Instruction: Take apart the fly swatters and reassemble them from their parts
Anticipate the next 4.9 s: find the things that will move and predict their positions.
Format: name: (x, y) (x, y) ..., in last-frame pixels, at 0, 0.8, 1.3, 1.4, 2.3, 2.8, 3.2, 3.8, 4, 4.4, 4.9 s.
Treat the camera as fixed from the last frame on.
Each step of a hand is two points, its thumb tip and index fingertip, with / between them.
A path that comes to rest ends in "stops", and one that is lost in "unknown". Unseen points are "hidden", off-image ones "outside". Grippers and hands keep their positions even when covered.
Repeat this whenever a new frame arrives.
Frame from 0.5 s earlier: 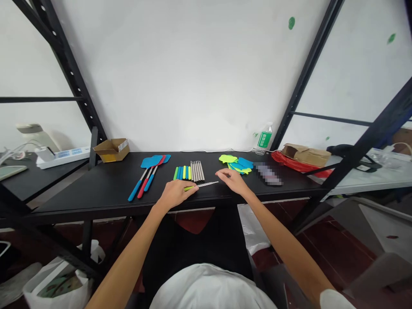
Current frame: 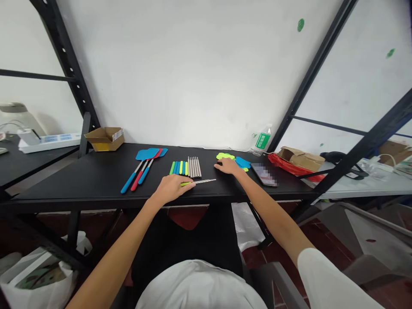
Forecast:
yellow mesh swatter head: (225, 156) (217, 158) (221, 150) (223, 148) (229, 171) (226, 170) (225, 166) (236, 168) (235, 171) (232, 173) (231, 172)
right hand: (215, 165)/(218, 165) (217, 161)/(220, 159) (224, 147)/(227, 148) (227, 142)/(230, 145) (229, 167)/(229, 164) (225, 172)/(227, 163) (225, 175)/(225, 177) (240, 166)/(238, 165) (237, 167)/(237, 164) (233, 169)/(234, 162) (234, 169)/(233, 161)

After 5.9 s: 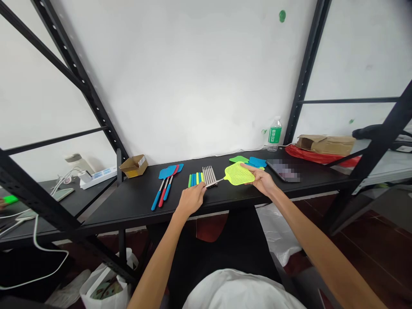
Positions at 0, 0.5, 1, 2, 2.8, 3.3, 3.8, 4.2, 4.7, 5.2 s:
right hand: (254, 179)/(241, 165) (247, 177)/(240, 166) (246, 171)/(242, 170) stops

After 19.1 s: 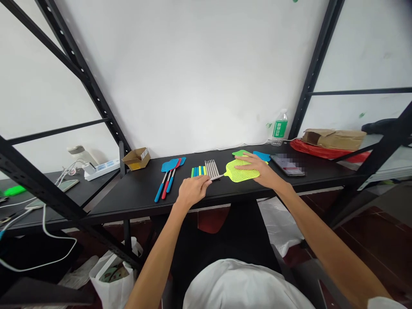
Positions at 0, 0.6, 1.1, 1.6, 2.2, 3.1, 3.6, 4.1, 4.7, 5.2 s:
metal shaft with yellow handle: (207, 181) (197, 178) (194, 179) (195, 183) (206, 188) (197, 182) (174, 177) (179, 178) (178, 183) (178, 183)
yellow mesh swatter head: (242, 171) (265, 171) (259, 172) (243, 168) (256, 188) (238, 168) (186, 159) (188, 163) stops
left hand: (210, 181)/(209, 182) (205, 180)/(205, 178) (202, 180)/(203, 179) (204, 182)/(199, 194) (218, 187)/(217, 192) (204, 180)/(210, 173) (178, 184)/(181, 174) (184, 182)/(188, 177) (202, 180)/(195, 172) (202, 181)/(195, 174)
right hand: (247, 174)/(234, 167) (261, 172)/(249, 169) (258, 172)/(252, 150) (243, 183)/(232, 179) (246, 186)/(239, 182) (248, 176)/(239, 165) (252, 172)/(245, 162) (243, 179)/(237, 172) (225, 187)/(220, 175) (224, 187)/(220, 178)

